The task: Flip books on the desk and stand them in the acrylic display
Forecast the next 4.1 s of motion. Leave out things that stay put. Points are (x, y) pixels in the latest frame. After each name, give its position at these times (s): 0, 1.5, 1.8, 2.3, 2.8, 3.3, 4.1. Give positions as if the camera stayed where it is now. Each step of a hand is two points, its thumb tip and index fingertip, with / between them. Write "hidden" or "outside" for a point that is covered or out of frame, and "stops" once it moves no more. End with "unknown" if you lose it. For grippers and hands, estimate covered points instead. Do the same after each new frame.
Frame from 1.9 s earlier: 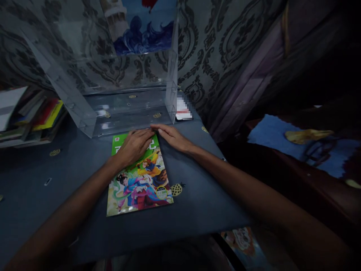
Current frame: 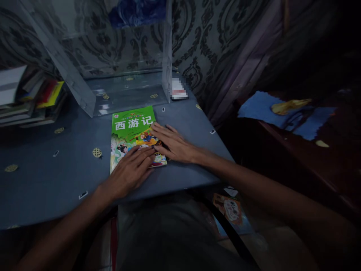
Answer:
right hand: (154, 147)/(147, 131) (160, 164)/(154, 135) (160, 165)/(154, 135) (155, 146)/(148, 132) (149, 121)/(146, 112) (158, 112)/(152, 112) (164, 102)/(155, 101)

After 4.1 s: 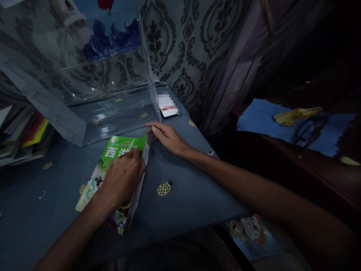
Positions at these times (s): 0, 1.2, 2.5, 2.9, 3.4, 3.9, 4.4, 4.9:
green illustrated book: (117, 175) (118, 176) (121, 169) (123, 167) (124, 168) stops
left hand: (139, 159)/(138, 160) (140, 217)/(141, 178) (126, 180)/(129, 162) (112, 157)/(108, 146) (100, 151)/(102, 144) (104, 152)/(106, 144) (111, 149)/(115, 141) (130, 142)/(135, 133)
right hand: (151, 127)/(142, 126) (137, 142)/(132, 140) (135, 194)/(131, 156) (130, 148)/(131, 134) (131, 148)/(133, 134) (114, 154)/(110, 145) (117, 153)/(115, 141) (136, 144)/(132, 133)

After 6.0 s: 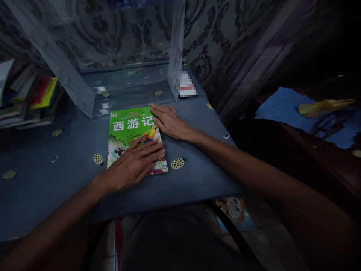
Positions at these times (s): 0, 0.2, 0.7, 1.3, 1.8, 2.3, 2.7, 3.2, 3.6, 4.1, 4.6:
green illustrated book: (135, 140) (135, 140) (134, 143) (132, 146) (130, 147) (130, 146) (136, 143) (138, 145) (141, 136) (142, 116) (141, 106)
left hand: (154, 163)/(167, 153) (150, 176)/(169, 172) (151, 176)/(166, 174) (119, 193)/(133, 179) (110, 194)/(121, 183) (108, 193)/(121, 182) (123, 146)/(121, 133) (121, 125)/(123, 123) (120, 115)/(126, 113) (108, 83)/(111, 88) (102, 86)/(115, 99)
right hand: (153, 119)/(148, 110) (152, 118)/(147, 109) (156, 156)/(150, 137) (161, 166)/(151, 147) (127, 198)/(115, 176) (157, 187)/(147, 163) (141, 142)/(142, 126) (144, 135)/(144, 119) (152, 118)/(155, 107) unknown

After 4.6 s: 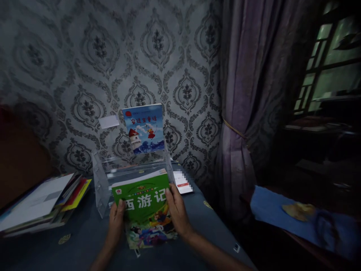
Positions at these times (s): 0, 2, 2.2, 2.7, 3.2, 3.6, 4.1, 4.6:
green illustrated book: (147, 214) (148, 141) (147, 144) stops
left hand: (123, 198)/(128, 202) (133, 151)/(133, 138) (135, 153)/(134, 142) (135, 150)/(132, 148) (133, 137)/(131, 137) (133, 135)/(133, 134) stops
right hand: (166, 189)/(162, 196) (163, 136)/(162, 138) (163, 139)/(163, 142) (164, 141)/(162, 137) (159, 133)/(158, 129) (159, 131)/(157, 131) stops

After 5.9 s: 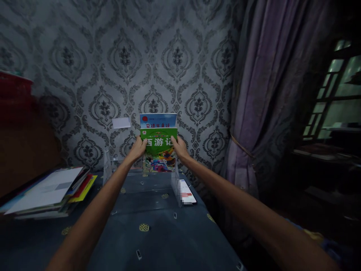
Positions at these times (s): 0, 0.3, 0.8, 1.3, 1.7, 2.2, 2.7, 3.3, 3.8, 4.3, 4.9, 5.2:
thin white booklet: (48, 189) (48, 189) (50, 187) (52, 186) (66, 206) (107, 259) outside outside outside outside outside outside
left hand: (146, 139)/(145, 136) (147, 143)/(142, 137) (93, 186)/(87, 170) (53, 202)/(61, 188) (57, 238)/(73, 216) outside outside outside/(152, 269) outside/(117, 246) (118, 269)/(123, 246) (161, 261)/(168, 247) outside

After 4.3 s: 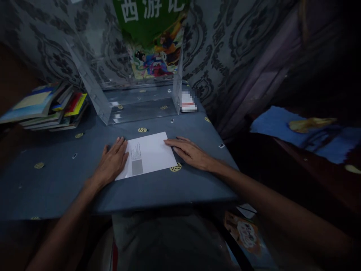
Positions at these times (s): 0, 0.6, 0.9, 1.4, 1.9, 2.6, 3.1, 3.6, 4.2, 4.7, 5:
thin white booklet: (145, 155) (148, 154) (147, 155) (144, 155) (142, 154) (140, 155) (142, 154) (139, 135) (140, 141) (148, 147) (150, 147)
left hand: (127, 152)/(129, 141) (159, 146)/(166, 139) (163, 164)/(177, 163) (123, 145)/(130, 140) (121, 145)/(129, 139) (122, 145)/(128, 139) (147, 174)/(150, 158) (126, 154)/(140, 138) (122, 137)/(121, 129) (131, 144)/(133, 140) (133, 141)/(135, 131)
right hand: (174, 149)/(162, 143) (172, 138)/(165, 123) (171, 141)/(163, 127) (157, 149)/(151, 148) (120, 178)/(116, 175) (160, 176)/(150, 157) (160, 156)/(153, 145) (187, 120)/(178, 120) (180, 127)/(173, 124) (157, 145)/(150, 140) (135, 144)/(130, 138)

